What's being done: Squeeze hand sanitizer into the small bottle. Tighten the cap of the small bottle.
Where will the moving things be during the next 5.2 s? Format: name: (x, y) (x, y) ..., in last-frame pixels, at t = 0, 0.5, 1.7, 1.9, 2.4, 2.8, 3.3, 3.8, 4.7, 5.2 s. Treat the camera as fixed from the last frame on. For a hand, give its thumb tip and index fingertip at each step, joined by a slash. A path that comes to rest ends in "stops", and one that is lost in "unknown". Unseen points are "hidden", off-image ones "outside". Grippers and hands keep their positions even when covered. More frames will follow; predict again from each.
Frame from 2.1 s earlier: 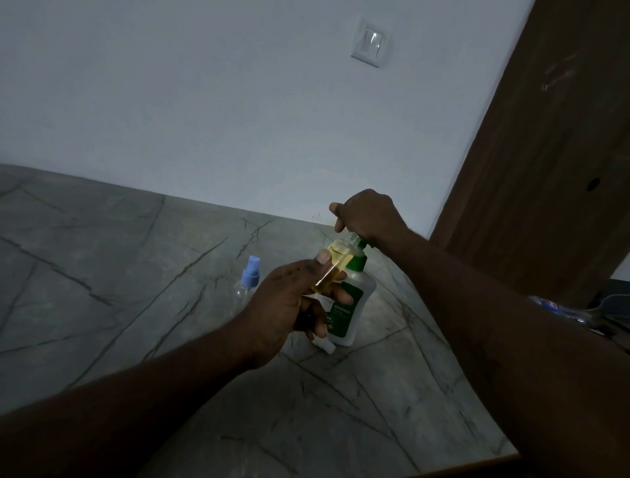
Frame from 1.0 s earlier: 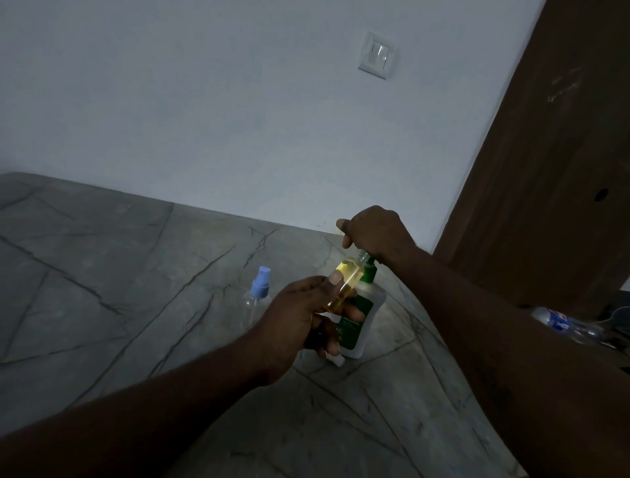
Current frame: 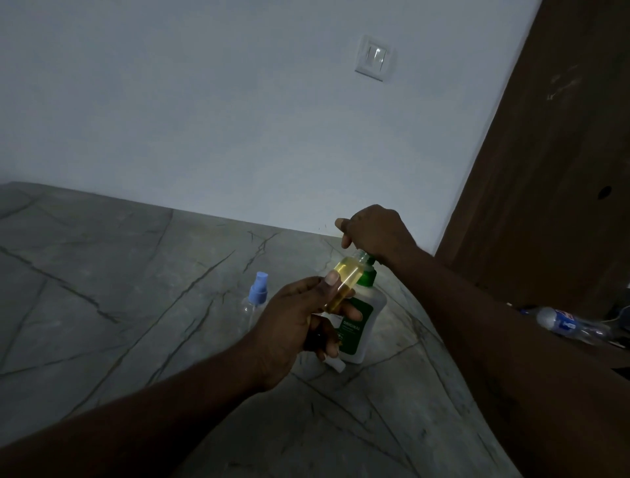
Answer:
slim small bottle of yellow liquid: (343, 283) (342, 285) (339, 282) (340, 282) (344, 296) (334, 308) (334, 308) (332, 325) (340, 338) (339, 345)
white spray cap: (336, 364) (336, 364) (336, 364) (336, 364) (336, 364) (336, 364) (346, 346) (419, 304) (357, 303) (352, 309)
white and green Dettol pump bottle: (357, 318) (357, 319) (354, 317) (357, 316) (367, 302) (364, 296) stops
left hand: (331, 277)/(352, 296) (334, 281)/(352, 297) (341, 288)/(351, 289) (339, 287)/(348, 283) (347, 306)/(341, 287) (344, 318)/(332, 302) (348, 318)/(329, 300) (348, 333)/(327, 320) (355, 353)/(335, 330) (342, 356)/(345, 329)
right hand: (339, 220)/(345, 246) (338, 222)/(345, 248) (369, 283)/(357, 281) (350, 310)/(355, 288) (358, 303)/(369, 276) (374, 313)/(392, 312) (341, 349)/(344, 338) (416, 303)/(414, 298) (355, 305)/(355, 298) (354, 313)/(353, 294)

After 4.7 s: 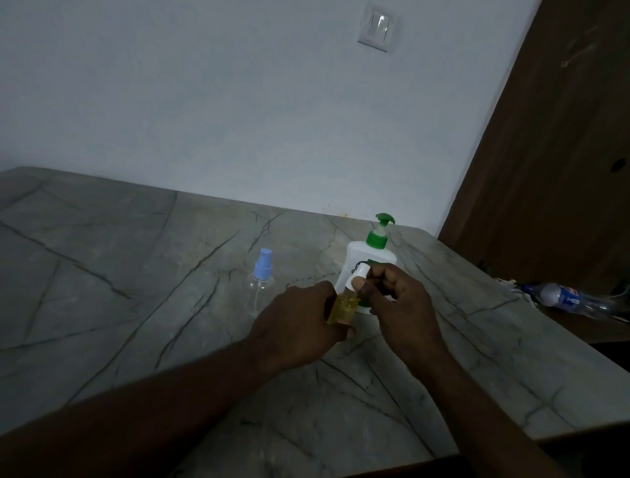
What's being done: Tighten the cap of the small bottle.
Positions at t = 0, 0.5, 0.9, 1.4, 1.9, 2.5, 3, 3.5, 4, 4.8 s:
white spray cap: (358, 276) (354, 282) (354, 283) (353, 285) (354, 288) (358, 289) (358, 291) (358, 292) (358, 292) (353, 285)
left hand: (357, 324)/(338, 303) (345, 327)/(348, 302) (351, 328)/(350, 300) (362, 336)/(347, 301) (355, 334)/(348, 308) (362, 336)/(349, 306) (361, 335)/(343, 305) (366, 338)/(342, 309) (366, 332)/(343, 306) (337, 331)/(321, 312)
right hand: (357, 279)/(357, 272) (356, 287)/(355, 269) (357, 290)/(356, 274) (357, 292)/(355, 275) (358, 294)/(357, 276) (351, 297)/(360, 282) (349, 298)/(360, 293) (348, 299)/(364, 296) (348, 299)/(365, 298) (333, 312)/(351, 289)

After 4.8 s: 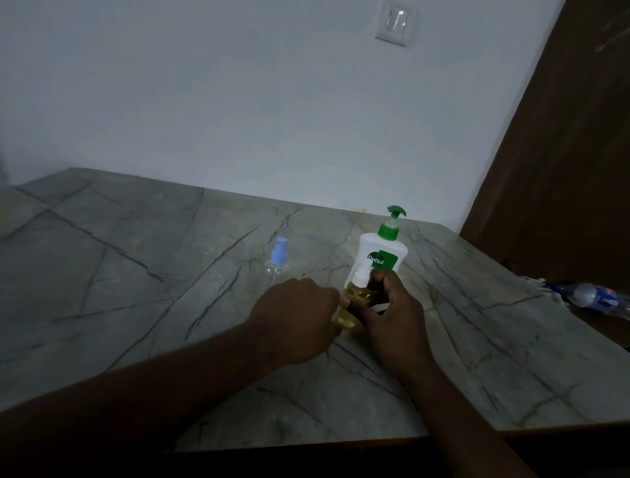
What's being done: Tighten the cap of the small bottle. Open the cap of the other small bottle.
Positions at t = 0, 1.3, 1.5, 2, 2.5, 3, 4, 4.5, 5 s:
slim small bottle of yellow liquid: (352, 306) (281, 267) stops
white spray cap: (363, 274) (287, 241) stops
clear small bottle: (276, 276) (286, 293) (325, 299) (346, 299) (346, 296) (348, 301) (351, 285) (334, 286) (333, 291)
blue spray cap: (279, 251) (296, 267) (346, 279) (375, 287) (375, 287) (378, 286) (434, 264) (406, 271) (396, 267)
left hand: (347, 317)/(333, 299) (305, 303)/(293, 271) (344, 313)/(330, 280) (362, 316)/(357, 279) (363, 315)/(362, 263) (365, 315)/(355, 279) (366, 300)/(357, 277) (348, 305)/(337, 294) (361, 299)/(352, 302)
right hand: (344, 299)/(361, 278) (303, 296)/(309, 272) (340, 311)/(346, 298) (363, 291)/(367, 290) (365, 294)/(368, 281) (363, 292)/(374, 271) (431, 264)/(426, 261) (398, 271)/(404, 264) (391, 274)/(400, 255)

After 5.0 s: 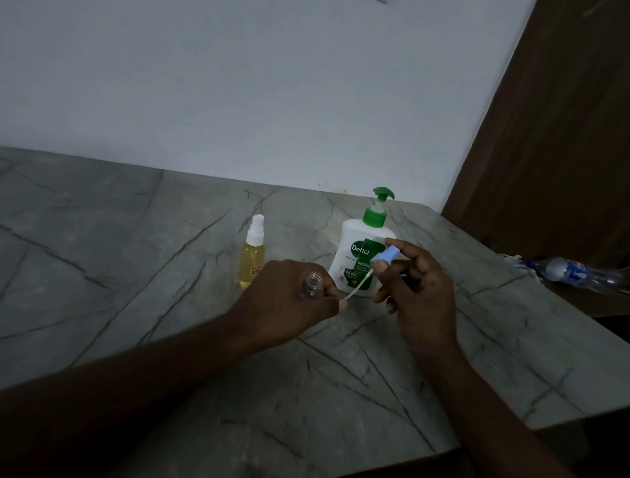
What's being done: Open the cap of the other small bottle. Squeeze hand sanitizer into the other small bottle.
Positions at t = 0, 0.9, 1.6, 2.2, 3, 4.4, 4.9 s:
clear small bottle: (312, 289) (307, 280) (303, 274) (307, 278) (345, 215) (359, 230) (357, 220)
blue spray cap: (385, 257) (350, 227) (318, 278) (314, 262) hidden hidden hidden
left hand: (345, 296)/(335, 299) (341, 286)/(330, 289) (321, 283)/(304, 264) (326, 289)/(306, 257) (377, 205)/(355, 204) (350, 218)/(366, 233) (337, 204)/(361, 224)
right hand: (378, 264)/(388, 242) (340, 265)/(338, 262) (334, 310)/(344, 300) (327, 300)/(332, 294) (421, 140)/(419, 179) (347, 185)/(355, 199) (335, 173)/(351, 192)

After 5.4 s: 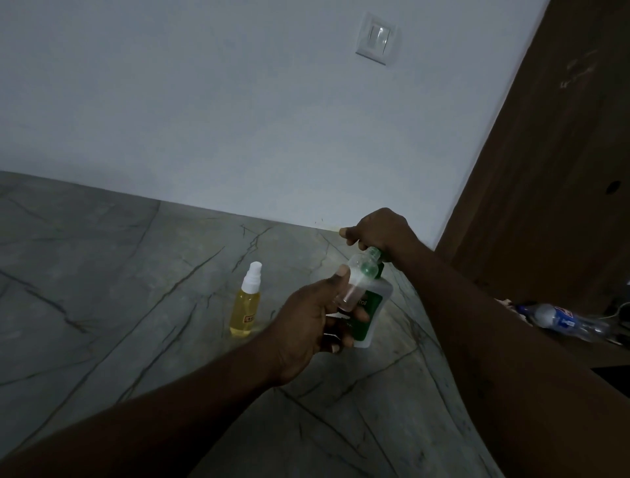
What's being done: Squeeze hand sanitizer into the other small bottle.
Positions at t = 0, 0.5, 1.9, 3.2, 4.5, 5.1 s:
left hand: (345, 270)/(363, 298) (336, 265)/(358, 296) (339, 262)/(361, 288) (338, 260)/(365, 287) stops
right hand: (340, 232)/(351, 244) (344, 237)/(352, 242) (342, 229)/(352, 246) (345, 218)/(368, 231) (337, 228)/(357, 241) (337, 226)/(358, 234)

